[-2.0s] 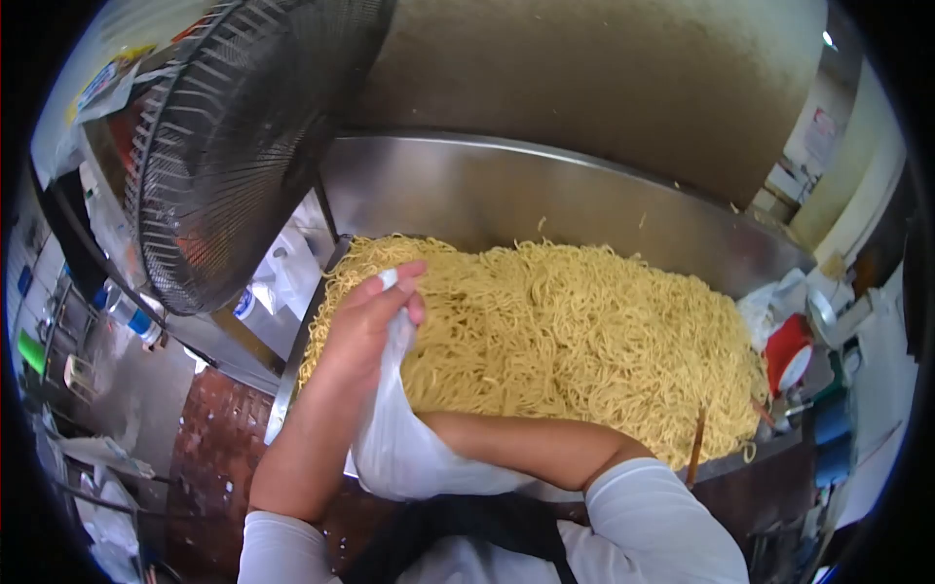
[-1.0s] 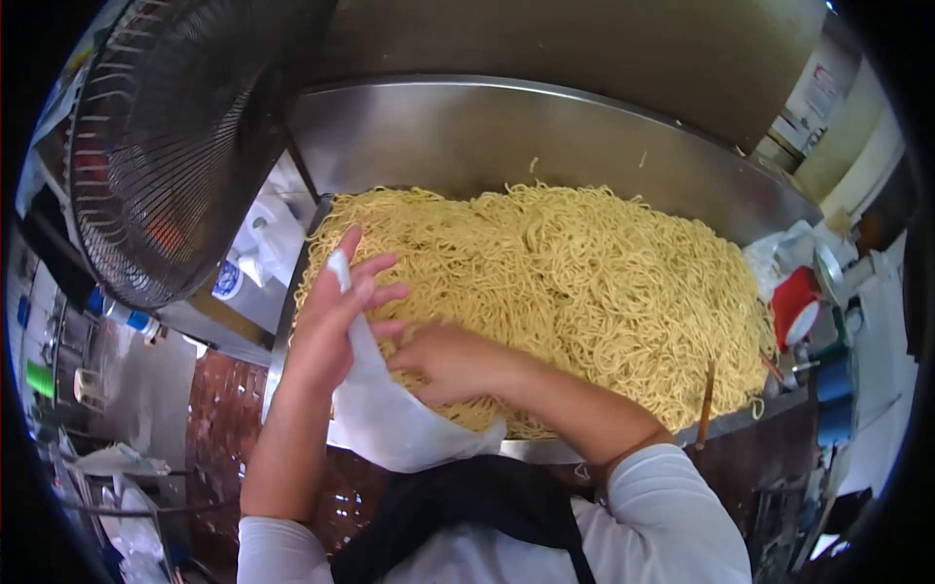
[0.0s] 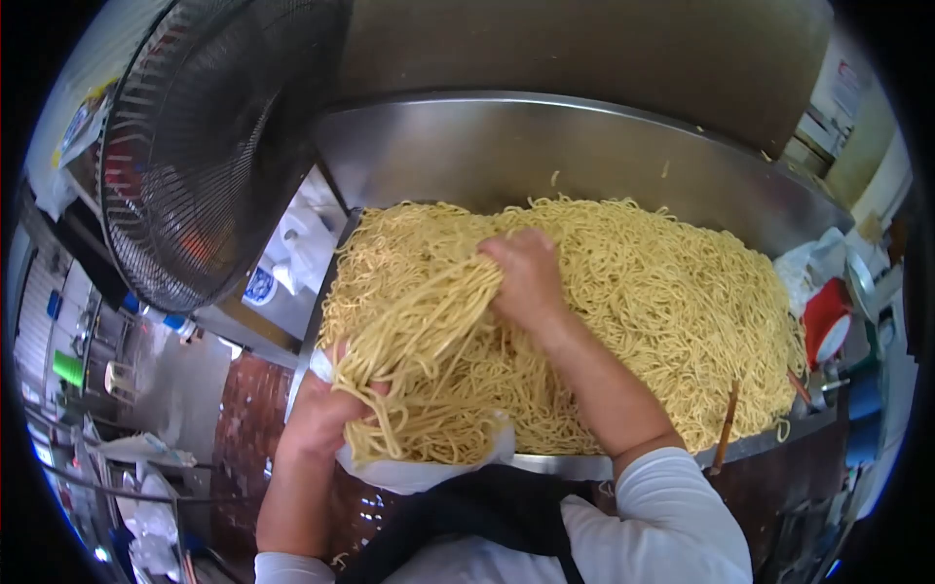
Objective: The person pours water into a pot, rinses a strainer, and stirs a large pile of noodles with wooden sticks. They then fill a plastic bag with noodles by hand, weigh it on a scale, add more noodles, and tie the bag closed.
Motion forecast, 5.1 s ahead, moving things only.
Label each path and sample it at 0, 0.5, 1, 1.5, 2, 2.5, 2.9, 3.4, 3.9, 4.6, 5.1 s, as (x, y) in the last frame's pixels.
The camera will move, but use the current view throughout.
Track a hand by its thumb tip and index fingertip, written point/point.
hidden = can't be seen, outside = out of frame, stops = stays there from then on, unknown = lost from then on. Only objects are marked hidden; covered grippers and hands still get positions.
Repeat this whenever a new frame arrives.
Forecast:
white plastic bag: (416, 467) (407, 469) (386, 463) (379, 462) (418, 466) (409, 469) (369, 469) (328, 452) (350, 408) (368, 448) (362, 466)
bunch of yellow noodles: (421, 343) (414, 354) (396, 379) (354, 358) (398, 384) (353, 378) (372, 428) hidden hidden (375, 326) (389, 336)
left hand: (372, 397)/(377, 342) (330, 444)/(340, 423) (365, 419)/(356, 350) (393, 384)/(384, 343) (337, 452)/(335, 412) (346, 465)/(349, 440) (320, 406)/(330, 393) (317, 299)/(324, 269) (451, 429)/(430, 390) (344, 392)/(361, 342) (317, 433)/(326, 423)
right hand: (480, 279)/(481, 255) (520, 233)/(514, 208) (402, 365)/(398, 341) (332, 364)/(315, 329) (527, 178)/(530, 166) (443, 1)/(442, 8) (384, 419)/(358, 390) (334, 442)/(321, 434) (488, 321)/(480, 301) (420, 232)/(424, 224) (516, 178)/(520, 176)

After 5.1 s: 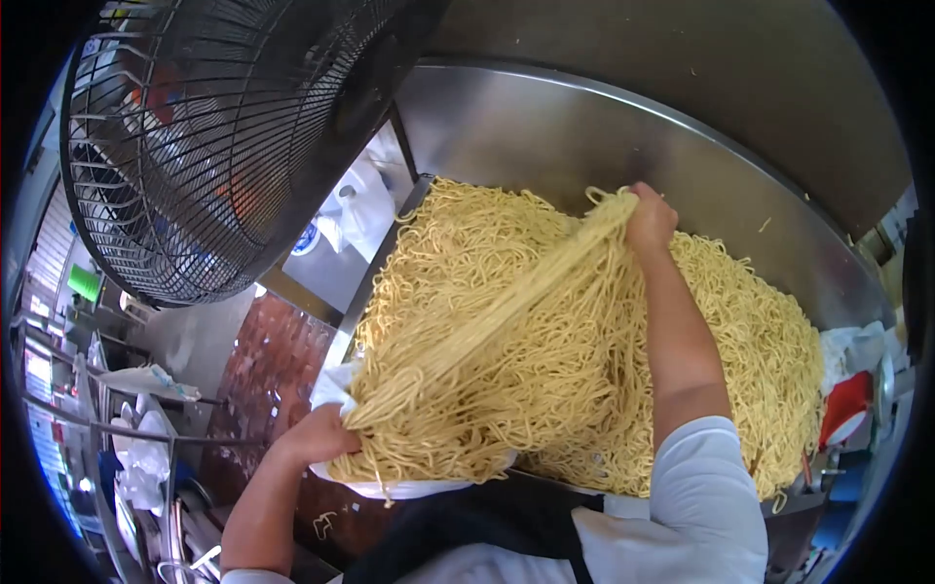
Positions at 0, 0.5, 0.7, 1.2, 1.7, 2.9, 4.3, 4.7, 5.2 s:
white plastic bag: (402, 482) (399, 485) (395, 486) (391, 485) (374, 499) (375, 512) (390, 485) (372, 450) (368, 450)
bunch of yellow noodles: (460, 350) (421, 410) (421, 396) (413, 408) (425, 363) (446, 451) (432, 373) (434, 363) (398, 399)
left hand: (358, 442)/(367, 428) (368, 443)/(362, 420) (365, 460)/(349, 407) (432, 420)/(428, 356) (383, 453)/(403, 406) (415, 422)/(445, 400) (371, 416)/(401, 381) (340, 398)/(345, 379) (333, 397)/(324, 376)
right hand: (627, 194)/(630, 192) (492, 294)/(472, 268) (450, 341)/(444, 320) (386, 395)/(365, 364) (515, 224)/(529, 219) (420, 405)/(409, 375) (494, 315)/(492, 291) (641, 219)/(636, 216) (524, 302)/(513, 255)

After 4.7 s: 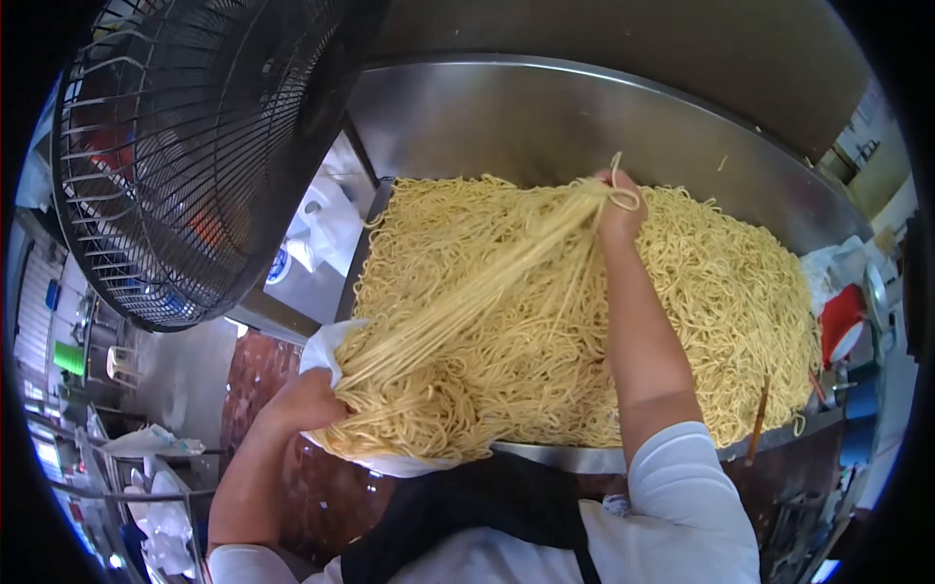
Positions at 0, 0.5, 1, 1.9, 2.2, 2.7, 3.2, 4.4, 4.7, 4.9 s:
white plastic bag: (387, 453) (383, 455) (385, 463) (378, 461) (386, 465) (386, 459) (378, 447) (373, 453) (365, 450) (372, 447)
bunch of yellow noodles: (431, 350) (402, 397) (398, 396) (406, 414) (395, 391) (455, 354) (408, 393) (425, 348) (411, 378) (396, 395)
left hand: (345, 407)/(345, 387) (337, 408)/(324, 391) (338, 412)/(344, 393) (327, 417)/(328, 390) (429, 431)/(429, 336) (431, 366)/(433, 325) (311, 370)/(321, 349) (349, 402)/(383, 357) (316, 395)/(309, 393) (316, 398)/(305, 400)
right hand: (602, 176)/(596, 175) (506, 274)/(487, 231) (484, 379)/(474, 344) (524, 403)/(519, 382) (370, 365)/(370, 334) (529, 269)/(536, 241) (675, 242)/(673, 238) (545, 234)/(548, 211) (650, 210)/(643, 198) (626, 236)/(623, 214)

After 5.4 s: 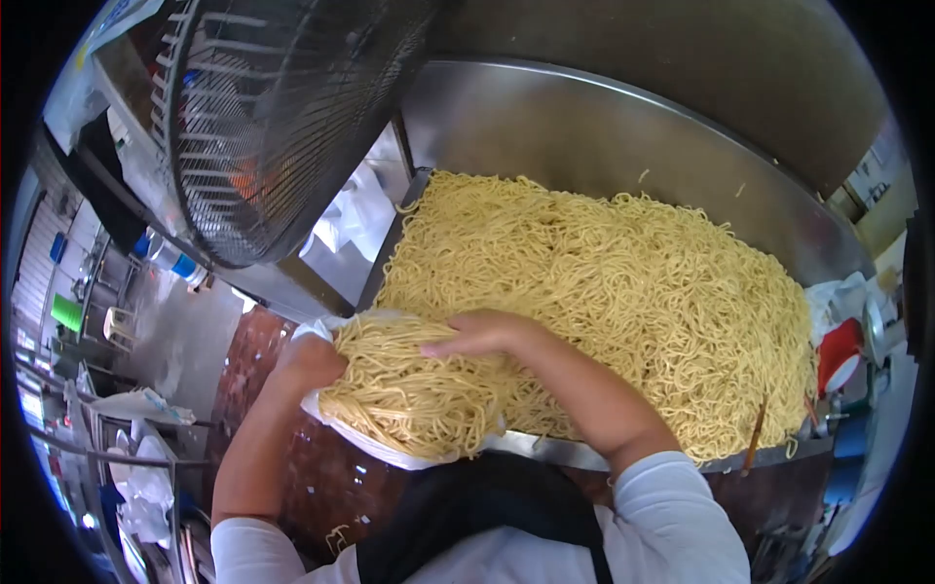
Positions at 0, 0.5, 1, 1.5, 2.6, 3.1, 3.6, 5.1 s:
white plastic bag: (394, 426) (391, 413) (476, 442) (429, 366) (432, 388) (394, 397) (426, 441) (436, 406)
bunch of yellow noodles: (412, 387) (418, 393) (507, 428) hidden (501, 335) (422, 412) (478, 431) (465, 391)
left hand: (337, 357)/(328, 355) (376, 399)/(381, 381) (490, 335)/(476, 230) (527, 360)/(515, 311) (395, 412)/(401, 390) (365, 442)/(373, 402) (411, 307)/(415, 269) (423, 375)/(444, 334)
right hand: (431, 360)/(439, 335) (455, 404)/(465, 363) (407, 342)/(392, 310) (414, 395)/(399, 366) (667, 133)/(665, 121) (468, 413)/(446, 367) (370, 378)/(360, 352) (638, 203)/(629, 203)

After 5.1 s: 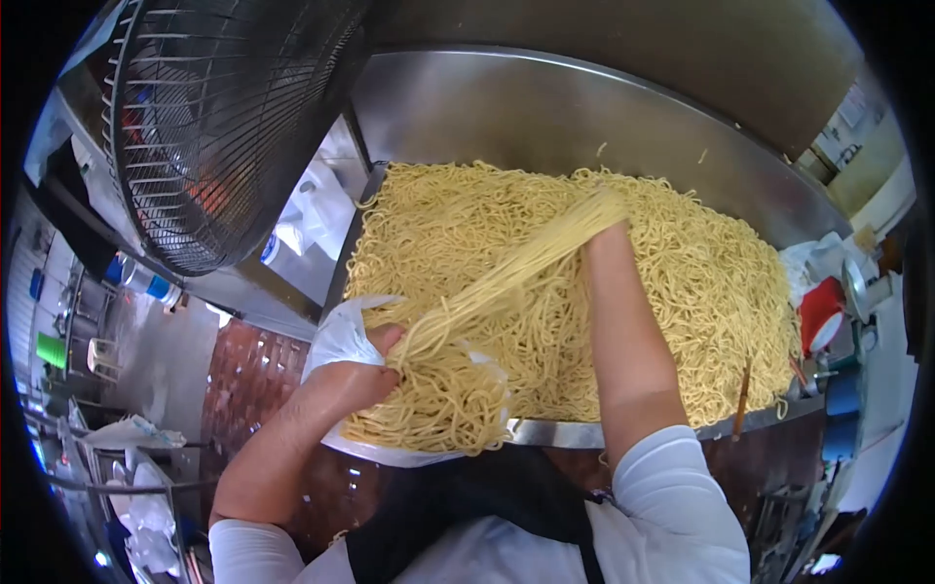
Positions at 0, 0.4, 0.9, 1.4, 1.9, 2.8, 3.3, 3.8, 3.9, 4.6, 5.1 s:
white plastic bag: (406, 397) (392, 397) (387, 391) (387, 402) (384, 388) (410, 392) (386, 387) (385, 385) (379, 391) (331, 428) (358, 422)
bunch of yellow noodles: (435, 380) (409, 382) (394, 386) (393, 395) (393, 385) (397, 376) (389, 391) (387, 388) (382, 391) (328, 426) (341, 414)
left hand: (390, 366)/(407, 323) (346, 346)/(353, 322) (338, 352)/(344, 328) (330, 348)/(335, 335) (325, 363)/(335, 329) (367, 328)/(370, 308) (329, 375)/(334, 337) (331, 362)/(333, 321) (326, 366)/(329, 322) (224, 394)/(262, 376) (241, 382)/(283, 340)
right hand: (596, 177)/(588, 177) (607, 173)/(595, 160) (586, 213)/(583, 206) (353, 321)/(361, 310) (477, 418)/(470, 360) (471, 335)/(485, 333) (555, 259)/(561, 266) (450, 462)/(460, 454) (451, 460)/(470, 462) (430, 400)/(438, 383) (483, 441)/(515, 425)

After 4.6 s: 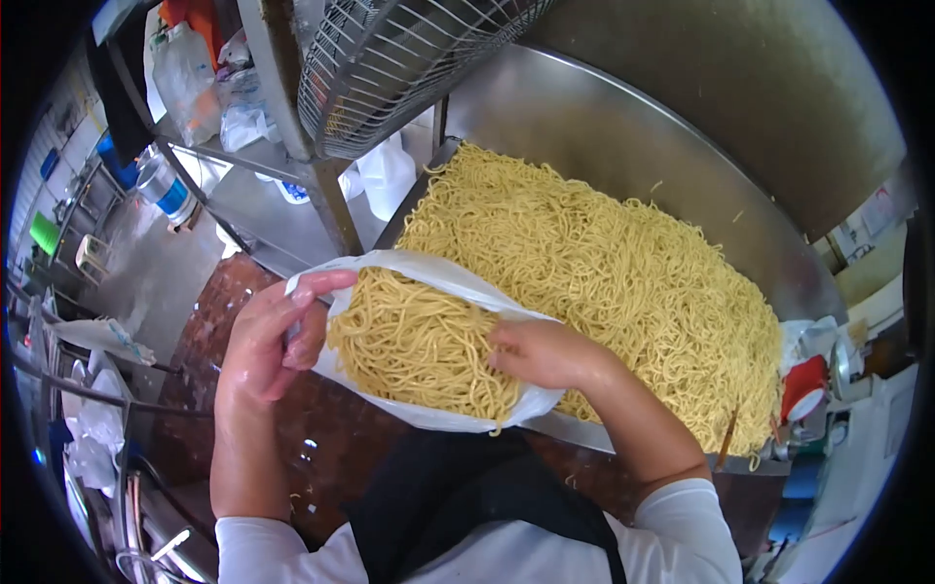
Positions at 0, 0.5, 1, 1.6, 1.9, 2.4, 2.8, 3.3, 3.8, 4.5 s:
white plastic bag: (424, 347) (452, 348) (447, 345) (507, 384) (528, 394) (821, 430) (876, 415) (876, 386) (870, 390) (859, 378)
bunch of yellow noodles: (421, 345) (434, 336) (444, 335) (494, 364) (521, 373) (825, 447) (874, 430) (878, 381) (873, 388) (864, 359)
left hand: (308, 279)/(352, 276) (358, 263)/(399, 242) (409, 349)/(422, 345) (489, 327)/(483, 353) (538, 295)/(533, 319) unknown
right hand: (493, 354)/(497, 343) (555, 394)/(578, 387) (494, 375)/(507, 352) (715, 522)/(713, 516) (751, 499)/(747, 495) (800, 442)/(769, 442) (849, 432)/(837, 417) (864, 400)/(854, 388) (863, 420)/(858, 406) (867, 361)/(869, 351)

